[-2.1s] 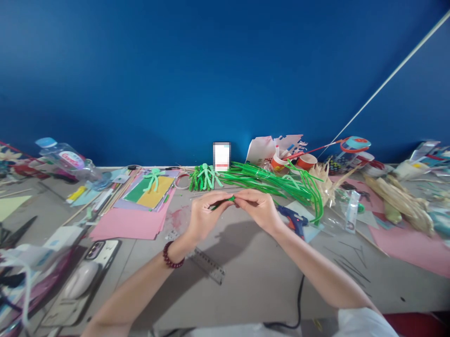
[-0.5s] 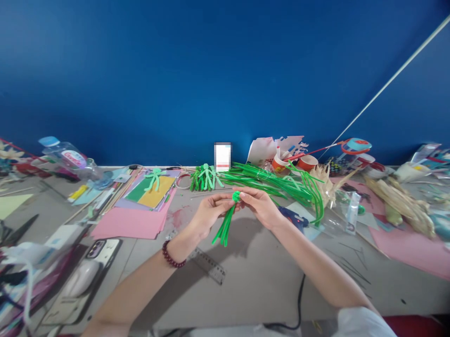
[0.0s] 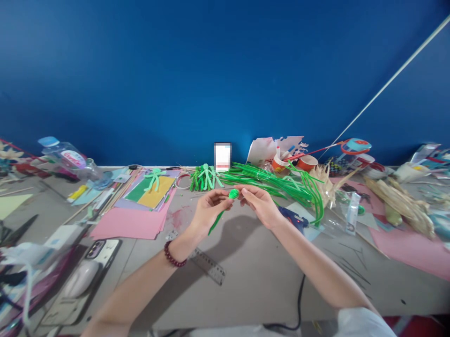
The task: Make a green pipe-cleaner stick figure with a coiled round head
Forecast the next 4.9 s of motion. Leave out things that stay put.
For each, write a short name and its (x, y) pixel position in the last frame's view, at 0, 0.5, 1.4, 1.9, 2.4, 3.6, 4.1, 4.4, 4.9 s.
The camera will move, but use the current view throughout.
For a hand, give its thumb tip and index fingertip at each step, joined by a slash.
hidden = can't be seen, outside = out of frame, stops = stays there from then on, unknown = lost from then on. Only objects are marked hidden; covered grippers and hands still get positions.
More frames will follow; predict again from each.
right hand: (241, 192)/(234, 188) (235, 199)/(231, 193) stops

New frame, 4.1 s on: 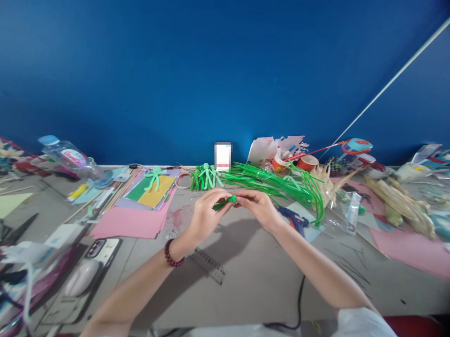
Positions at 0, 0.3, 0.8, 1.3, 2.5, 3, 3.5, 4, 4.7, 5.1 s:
green pipe-cleaner figure with coiled head: (224, 203) (224, 201) (228, 200) (230, 199) (226, 200) (225, 198) (226, 201) (227, 196) (222, 211) (223, 213)
left hand: (231, 202)/(232, 197) (231, 202)/(228, 201) (229, 201)/(232, 200) (230, 203)/(234, 198) (229, 201)/(231, 197) (226, 200)/(230, 199) (227, 202)/(229, 200) (229, 197)/(226, 199) (232, 201)/(221, 208) (233, 200)/(221, 209)

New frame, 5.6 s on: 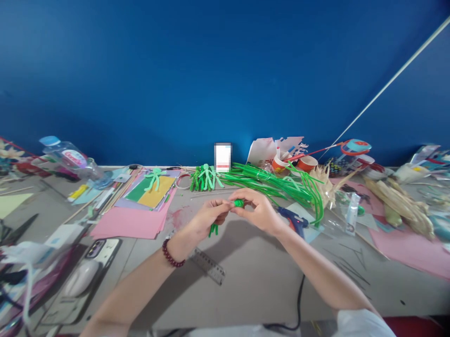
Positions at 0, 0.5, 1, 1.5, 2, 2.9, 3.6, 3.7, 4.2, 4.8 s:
green pipe-cleaner figure with coiled head: (224, 215) (221, 212) (222, 214) (226, 220) (223, 219) (227, 203) stops
left hand: (235, 204)/(224, 213) (231, 201)/(222, 210) (232, 200)/(234, 208) (237, 205)/(241, 211) (236, 203)/(235, 214) (231, 206)/(232, 203) stops
right hand: (233, 209)/(229, 198) (248, 196)/(243, 191) (246, 206)/(240, 190) (244, 201)/(237, 192) (239, 205)/(233, 197) (238, 206)/(232, 196) (235, 207)/(232, 196) (236, 206)/(231, 196) (237, 203)/(231, 194) (238, 198)/(231, 194)

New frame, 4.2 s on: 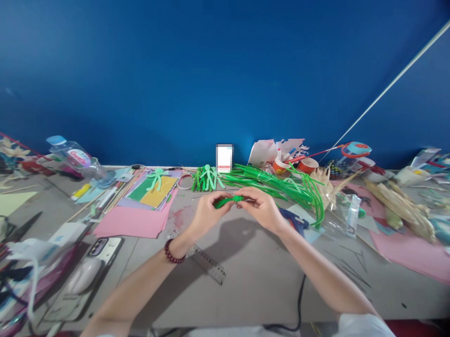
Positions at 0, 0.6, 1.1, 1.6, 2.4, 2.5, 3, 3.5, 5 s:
green pipe-cleaner figure with coiled head: (228, 200) (227, 203) (227, 203) (227, 210) (227, 213) (231, 205) (231, 207) (225, 215) (229, 203)

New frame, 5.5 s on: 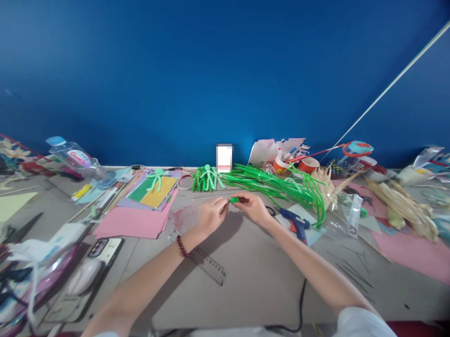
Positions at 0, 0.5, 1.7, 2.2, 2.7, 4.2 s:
green pipe-cleaner figure with coiled head: (231, 202) (229, 202) (231, 202) (231, 202) (230, 203) (225, 212)

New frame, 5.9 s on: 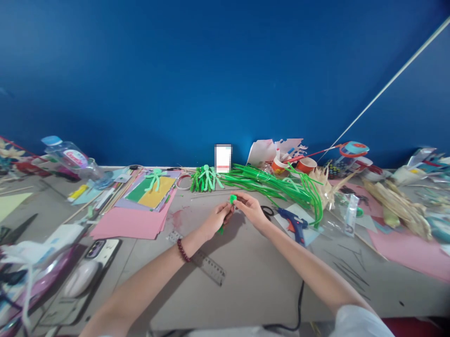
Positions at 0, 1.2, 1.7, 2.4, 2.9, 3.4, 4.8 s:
green pipe-cleaner figure with coiled head: (228, 213) (231, 215) (226, 217) (224, 218) (219, 214) (217, 212) (214, 212)
black-handled scissors: (265, 211) (265, 211) (255, 208) (242, 225) stops
left hand: (235, 204)/(232, 213) (228, 217)/(227, 220) (223, 219)/(224, 221) (223, 220)/(224, 222) (218, 216)/(221, 218) (218, 213)/(219, 211) (217, 210)/(219, 210)
right hand: (235, 202)/(231, 193) (261, 179)/(257, 178) (262, 210)/(259, 207) (251, 218)/(248, 210) (246, 209)/(241, 208) (247, 209)/(245, 210) (246, 224)/(246, 222)

